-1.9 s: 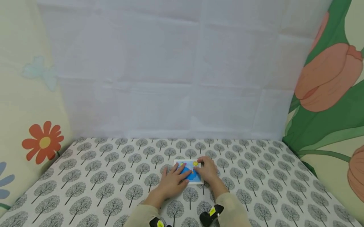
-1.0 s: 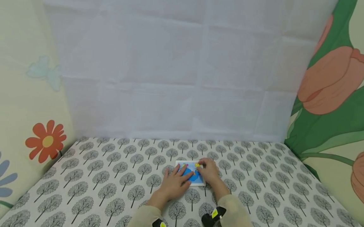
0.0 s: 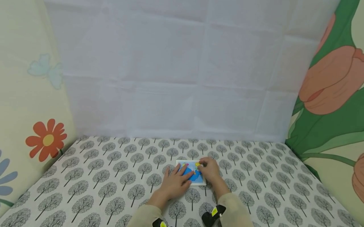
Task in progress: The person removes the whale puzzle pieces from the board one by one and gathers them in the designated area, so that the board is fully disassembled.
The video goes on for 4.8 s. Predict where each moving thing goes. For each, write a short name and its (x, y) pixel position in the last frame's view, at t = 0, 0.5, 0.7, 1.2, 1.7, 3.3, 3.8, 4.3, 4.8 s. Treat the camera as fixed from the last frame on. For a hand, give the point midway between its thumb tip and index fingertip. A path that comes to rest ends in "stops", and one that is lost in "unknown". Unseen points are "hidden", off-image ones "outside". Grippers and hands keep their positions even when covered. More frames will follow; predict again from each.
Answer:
light blue puzzle piece with yellow patch: (197, 165) (197, 164) (197, 164) (197, 164) (197, 163) (205, 159) (217, 155) (231, 157) (238, 158)
right hand: (187, 163) (187, 163) (187, 163) (188, 162) (187, 161) (197, 155) (208, 152) (221, 154) (229, 154)

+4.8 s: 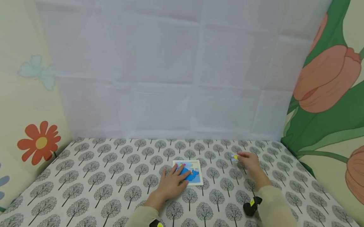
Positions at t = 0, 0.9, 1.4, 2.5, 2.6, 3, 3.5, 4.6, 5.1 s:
light blue puzzle piece with yellow patch: (235, 157) (244, 160) stops
right hand: (226, 154) (234, 156) (234, 158) (233, 157) (233, 157) (235, 157) (235, 155) (210, 148) (197, 150)

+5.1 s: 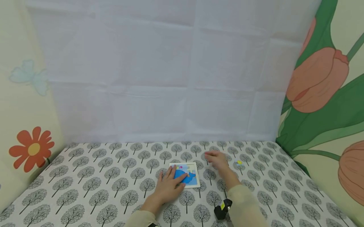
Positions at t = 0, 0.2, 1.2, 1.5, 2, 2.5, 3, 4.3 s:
right hand: (193, 153) (186, 154) (179, 164) (178, 164) stops

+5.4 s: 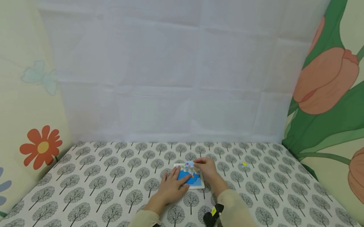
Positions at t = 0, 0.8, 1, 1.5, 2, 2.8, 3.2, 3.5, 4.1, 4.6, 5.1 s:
light blue puzzle piece with pink spot: (189, 164) (204, 158) (207, 155) (218, 155) (228, 154) (231, 160) (232, 163) stops
right hand: (182, 162) (196, 155) (199, 153) (210, 152) (220, 152) (224, 158) (225, 160) (225, 161) (225, 161) (226, 159) (227, 158)

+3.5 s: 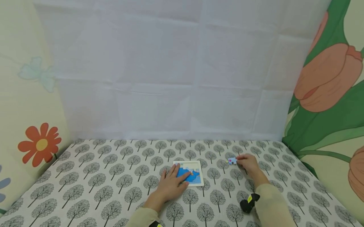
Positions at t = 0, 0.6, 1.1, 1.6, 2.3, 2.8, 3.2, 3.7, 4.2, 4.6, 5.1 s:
right hand: (224, 159) (225, 159) (225, 157) (227, 155) (222, 154) (204, 152) (187, 154) (176, 157) (173, 161) stops

